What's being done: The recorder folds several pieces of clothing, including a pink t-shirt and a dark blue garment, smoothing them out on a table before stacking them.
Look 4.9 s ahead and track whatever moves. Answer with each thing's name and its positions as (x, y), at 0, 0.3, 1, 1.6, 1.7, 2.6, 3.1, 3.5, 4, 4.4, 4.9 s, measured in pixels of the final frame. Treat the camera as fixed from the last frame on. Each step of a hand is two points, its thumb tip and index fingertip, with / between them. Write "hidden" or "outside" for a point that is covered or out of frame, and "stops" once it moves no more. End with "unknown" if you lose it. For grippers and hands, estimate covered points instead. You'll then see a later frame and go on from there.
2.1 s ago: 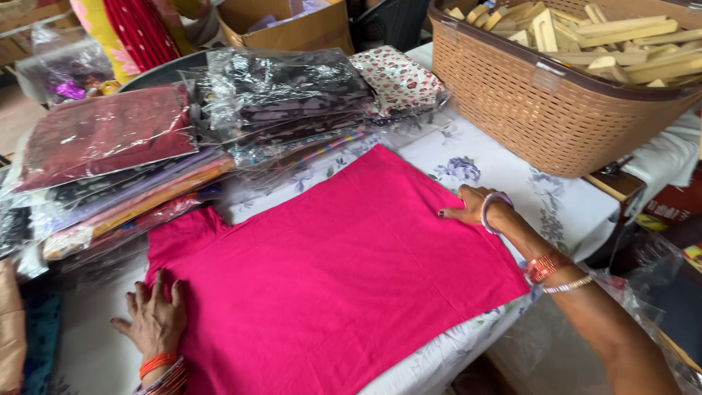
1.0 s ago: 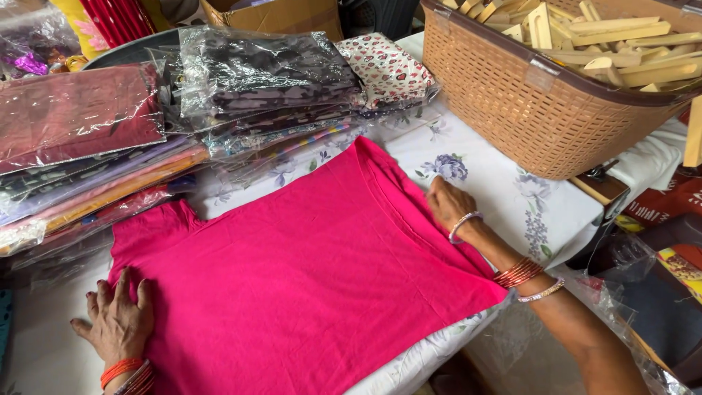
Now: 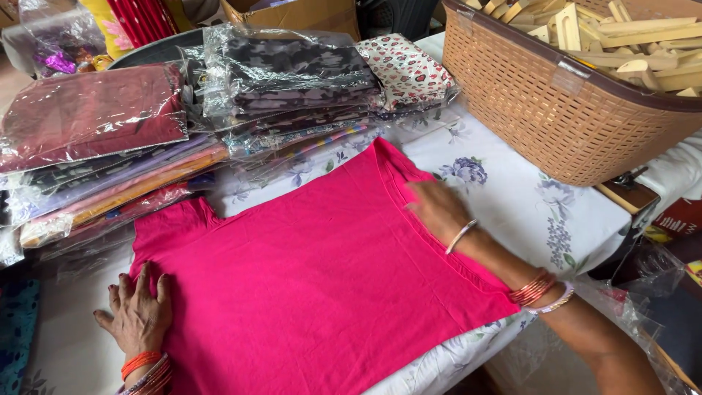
bright pink t-shirt: (307, 280) (313, 277) (313, 277) (307, 270) (309, 276) (311, 267) (309, 253) (301, 245) (313, 256) stops
left hand: (164, 279)/(143, 264) (159, 276)/(138, 262) (160, 279)/(139, 265) (160, 275)/(140, 261) (160, 276)/(141, 261) (379, 153)/(363, 144) (362, 141)/(364, 133) (380, 139)/(370, 129) (409, 189)/(402, 175) (371, 350)/(364, 302) (173, 280)/(139, 282)
right hand: (408, 207)/(410, 186) (368, 256)/(356, 226) (405, 205)/(401, 178) (497, 273)/(509, 258) (498, 269)/(511, 265) (515, 305)/(507, 278) (525, 313)/(517, 303) (519, 303)/(508, 280) (499, 254)/(496, 217) (421, 192)/(424, 166) (346, 242)/(335, 210)

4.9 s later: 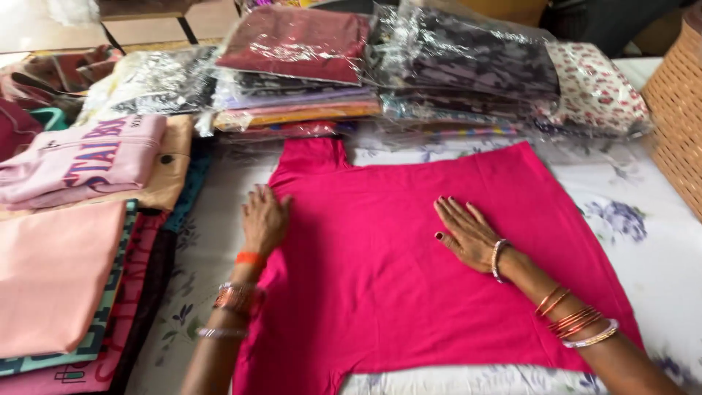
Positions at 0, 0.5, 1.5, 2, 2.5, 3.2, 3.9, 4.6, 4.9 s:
left hand: (289, 195)/(264, 185) (260, 184)/(257, 182) (249, 206)/(234, 193) (250, 195)/(243, 186) (249, 191)/(244, 176) (231, 310)/(214, 308) (391, 338)/(387, 288) (358, 300)/(351, 262) (373, 265)/(370, 229)
right hand: (442, 233)/(444, 198) (506, 165)/(525, 147) (500, 176)/(515, 156) (504, 176)/(521, 157) (496, 170)/(510, 154) (471, 240)/(472, 205) (417, 344)/(417, 294) (486, 319)/(493, 269) (426, 263)/(418, 229)

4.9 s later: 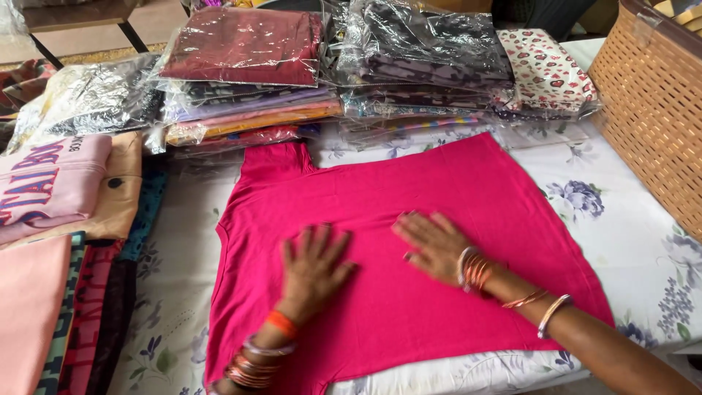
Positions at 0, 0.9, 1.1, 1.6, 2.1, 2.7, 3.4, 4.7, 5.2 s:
left hand: (354, 265)/(347, 229) (311, 218)/(322, 201) (236, 203)/(227, 184) (263, 200)/(258, 166) (211, 210)/(195, 195) (351, 195)/(337, 174) (318, 179)/(314, 159) (394, 313)/(376, 268) (254, 377)/(211, 339)
right hand: (407, 258)/(396, 223) (402, 193)/(397, 170) (475, 152)/(481, 131) (456, 160)/(458, 146) (475, 162)/(487, 138) (380, 199)/(378, 173) (481, 139)/(501, 120) (402, 303)/(406, 255) (548, 277)/(562, 241)

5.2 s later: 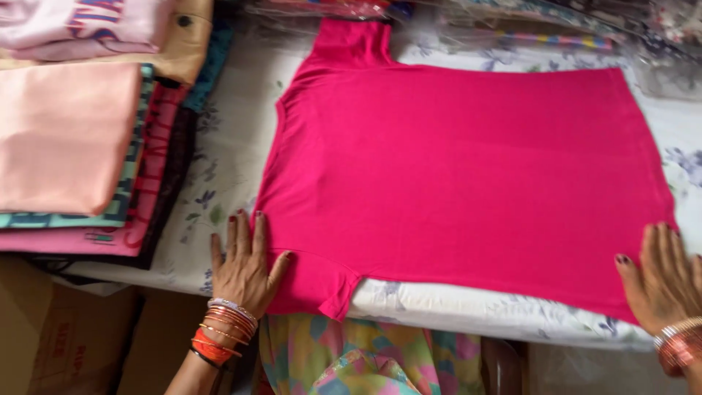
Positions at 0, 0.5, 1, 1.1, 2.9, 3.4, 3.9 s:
bright pink t-shirt: (461, 176) (461, 176) (461, 176) (461, 176) (455, 192) (451, 177) (451, 177)
left hand: (292, 257)/(258, 213) (406, 248)/(395, 199) (304, 221)/(291, 185) (304, 222)/(290, 185) (257, 191)/(259, 173) (320, 219)/(317, 172) (287, 232)/(280, 192)
right hand: (620, 257)/(655, 225) (449, 271)/(454, 222) (631, 260)/(660, 225) (627, 255)/(659, 223) (642, 271)/(640, 273) (627, 264)/(669, 232) (648, 279)/(686, 247)

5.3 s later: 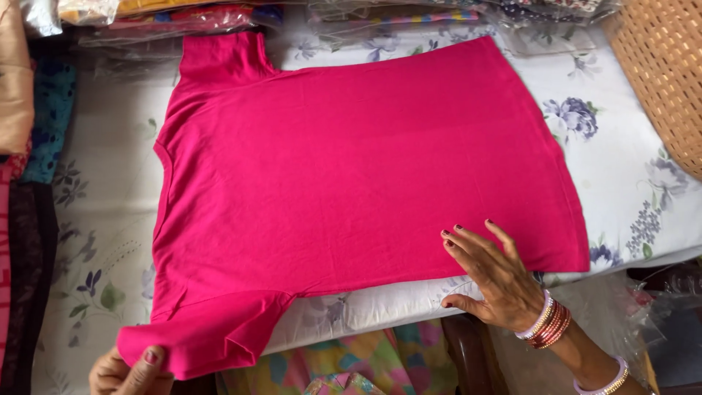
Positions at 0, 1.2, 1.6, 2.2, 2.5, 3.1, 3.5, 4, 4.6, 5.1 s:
bright pink t-shirt: (362, 181) hidden (344, 163) (353, 139) (356, 146) (350, 151) (350, 148) (353, 153) (353, 153) (369, 152)
left hand: (151, 351)/(156, 350) (58, 193)/(73, 178) (153, 245)/(135, 252) (135, 243)/(133, 246) (142, 255)/(141, 257) (166, 260)/(142, 236) (176, 259)/(154, 223) (333, 275)/(323, 215) (239, 280)/(188, 230) (174, 197)/(183, 193)

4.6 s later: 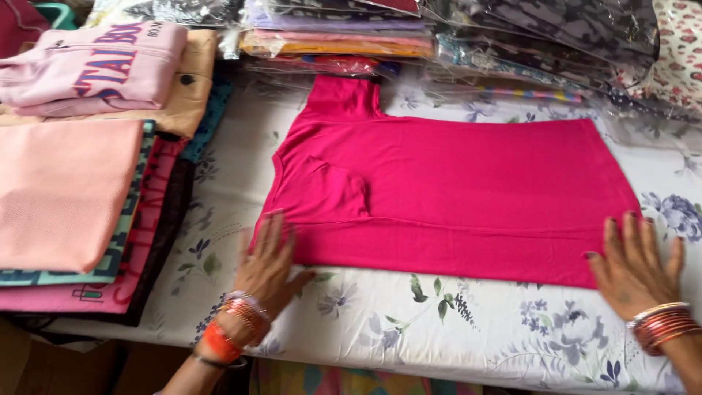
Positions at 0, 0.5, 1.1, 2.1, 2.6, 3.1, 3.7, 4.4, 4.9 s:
bright pink t-shirt: (439, 197) (455, 198) (453, 198) (453, 196) (453, 192) (453, 192) (453, 192) (438, 203) (454, 208)
left hand: (320, 275)/(294, 222) (291, 194)/(295, 193) (249, 178)/(261, 182) (319, 212)/(308, 181) (322, 223)/(322, 190) (298, 218)/(303, 188) (338, 225)/(338, 189) (328, 103)/(306, 99) (319, 103)/(320, 91)
right hand: (585, 256)/(605, 217) (369, 204)/(378, 171) (353, 228)/(353, 227) (354, 240)/(361, 239) (349, 269)/(337, 227) (361, 270)/(343, 238) (585, 233)/(590, 199) (557, 139)/(545, 120) (567, 154)/(577, 134)

